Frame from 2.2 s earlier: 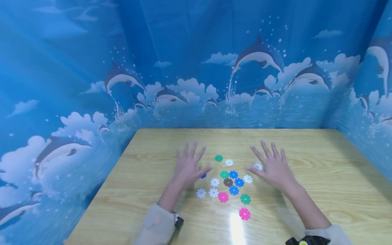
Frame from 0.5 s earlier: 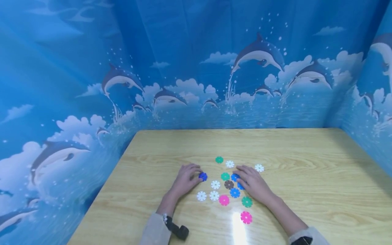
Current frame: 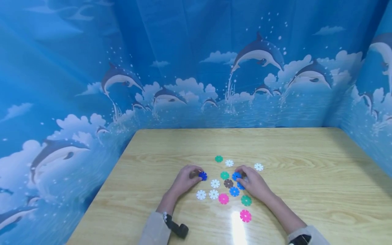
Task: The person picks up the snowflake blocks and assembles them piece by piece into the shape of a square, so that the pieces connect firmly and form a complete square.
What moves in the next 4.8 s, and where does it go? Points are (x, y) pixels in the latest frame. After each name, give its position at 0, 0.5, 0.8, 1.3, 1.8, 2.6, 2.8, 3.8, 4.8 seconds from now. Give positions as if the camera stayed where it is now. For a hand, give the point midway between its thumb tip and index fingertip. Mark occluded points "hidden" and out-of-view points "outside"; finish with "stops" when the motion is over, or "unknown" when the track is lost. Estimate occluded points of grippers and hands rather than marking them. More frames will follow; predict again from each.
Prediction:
dark blue snowflake block: (203, 176) (203, 175) (202, 173) (209, 167) (218, 159) (222, 162) (222, 162) (224, 164) (219, 162)
blue snowflake block: (236, 176) (237, 176) (237, 176) (236, 167) (231, 160) (229, 160) (229, 161) (228, 162) (225, 161)
left hand: (202, 175) (202, 174) (201, 170) (208, 164) (217, 156) (222, 158) (222, 158) (223, 162) (219, 160)
right hand: (236, 176) (235, 176) (235, 175) (235, 166) (229, 158) (229, 160) (229, 160) (228, 162) (237, 182)

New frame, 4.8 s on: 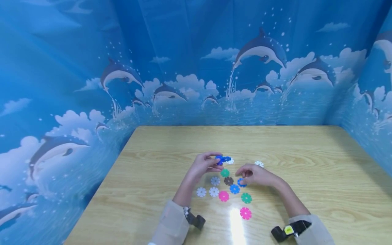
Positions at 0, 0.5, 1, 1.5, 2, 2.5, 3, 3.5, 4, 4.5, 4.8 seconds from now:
blue snowflake block: (241, 182) (241, 182) (240, 181) (240, 167) (239, 160) (237, 160) stops
right hand: (237, 179) (239, 181) (239, 180) (239, 166) (239, 156) (236, 157) (236, 157) (236, 157) (244, 157) (250, 173) (251, 177)

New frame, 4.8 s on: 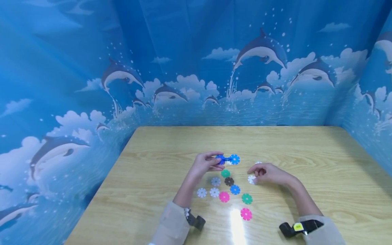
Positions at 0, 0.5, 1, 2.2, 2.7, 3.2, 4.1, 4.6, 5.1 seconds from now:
white snowflake block: (252, 180) (253, 178) (252, 166) (246, 157) (244, 157) stops
right hand: (251, 178) (251, 179) (251, 166) (243, 158) (242, 159) (241, 160) (260, 155) (259, 163) (261, 163)

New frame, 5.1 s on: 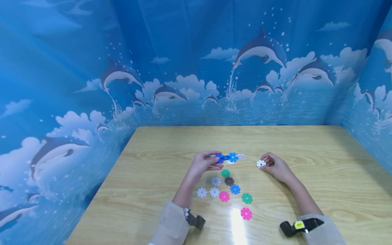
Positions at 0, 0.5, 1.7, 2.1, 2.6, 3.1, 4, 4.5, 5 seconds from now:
dark blue snowflake block: (220, 159) (219, 158) (220, 158) (220, 158) (220, 159) (221, 156) (228, 181) (219, 176) (214, 174)
blue snowflake block: (226, 157) (226, 157) (227, 157) (226, 158) (226, 158) (226, 152) (228, 174) (219, 169) (213, 168)
blue snowflake block: (233, 157) (233, 157) (234, 156) (233, 157) (232, 157) (232, 148) (228, 166) (218, 162) (213, 160)
white snowflake block: (241, 157) (241, 156) (241, 155) (241, 156) (240, 157) (237, 144) (230, 159) (218, 154) (213, 153)
white snowflake block: (261, 163) (260, 157) (249, 155) (248, 155) (247, 155) (243, 141) (229, 151) (217, 147) (211, 145)
left hand: (219, 156) (219, 155) (219, 155) (220, 155) (219, 156) (220, 154) (227, 153) (217, 149) (212, 146)
right hand: (260, 163) (260, 156) (248, 152) (249, 153) (247, 153) (251, 144) (231, 165) (230, 165) (225, 172)

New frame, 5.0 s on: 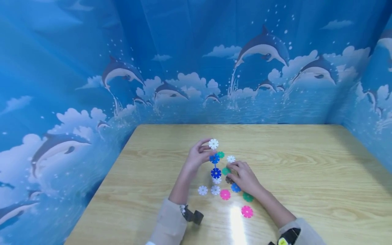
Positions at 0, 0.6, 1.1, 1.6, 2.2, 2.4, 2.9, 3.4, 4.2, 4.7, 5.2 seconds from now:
dark blue snowflake block: (216, 173) (218, 177) (219, 178) (219, 179) (222, 185) (223, 186) (226, 189) (226, 186) (221, 184) stops
blue snowflake block: (215, 166) (217, 169) (217, 171) (218, 172) (223, 177) (223, 177) (226, 181) (225, 178) (221, 175) stops
blue snowflake block: (214, 159) (217, 162) (217, 163) (218, 164) (223, 168) (223, 169) (227, 173) (225, 170) (220, 167) stops
white snowflake block: (214, 151) (216, 155) (216, 156) (217, 156) (223, 161) (224, 162) (227, 164) (224, 162) (220, 159) stops
white snowflake block: (213, 144) (215, 147) (216, 149) (217, 149) (224, 153) (225, 154) (227, 156) (224, 154) (220, 152) stops
green snowflake block: (226, 171) (223, 174) (223, 171) (231, 161) (234, 154) (234, 154) (234, 156) (232, 153) (228, 152) stops
white snowflake block: (231, 159) (231, 159) (231, 159) (231, 159) (231, 159) (231, 159) (231, 159) (231, 159) (231, 159) (234, 160) (243, 152)
left hand: (213, 145) (214, 147) (214, 147) (216, 146) (224, 150) (225, 150) (227, 153) (225, 151) (220, 149) stops
right hand: (227, 171) (225, 171) (225, 171) (231, 160) (234, 153) (233, 154) (235, 158) (233, 155) (232, 159) (236, 161) (243, 152)

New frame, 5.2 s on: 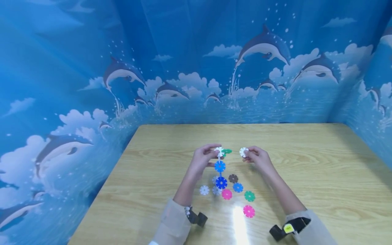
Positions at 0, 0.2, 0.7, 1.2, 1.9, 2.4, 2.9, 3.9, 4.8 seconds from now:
white snowflake block: (244, 152) (243, 150) (237, 152) (236, 152) (239, 154) (238, 155) (237, 154) (231, 148) (232, 148)
right hand: (244, 152) (244, 149) (238, 149) (237, 149) (238, 150) (238, 152) (237, 151) (233, 174) (235, 175)

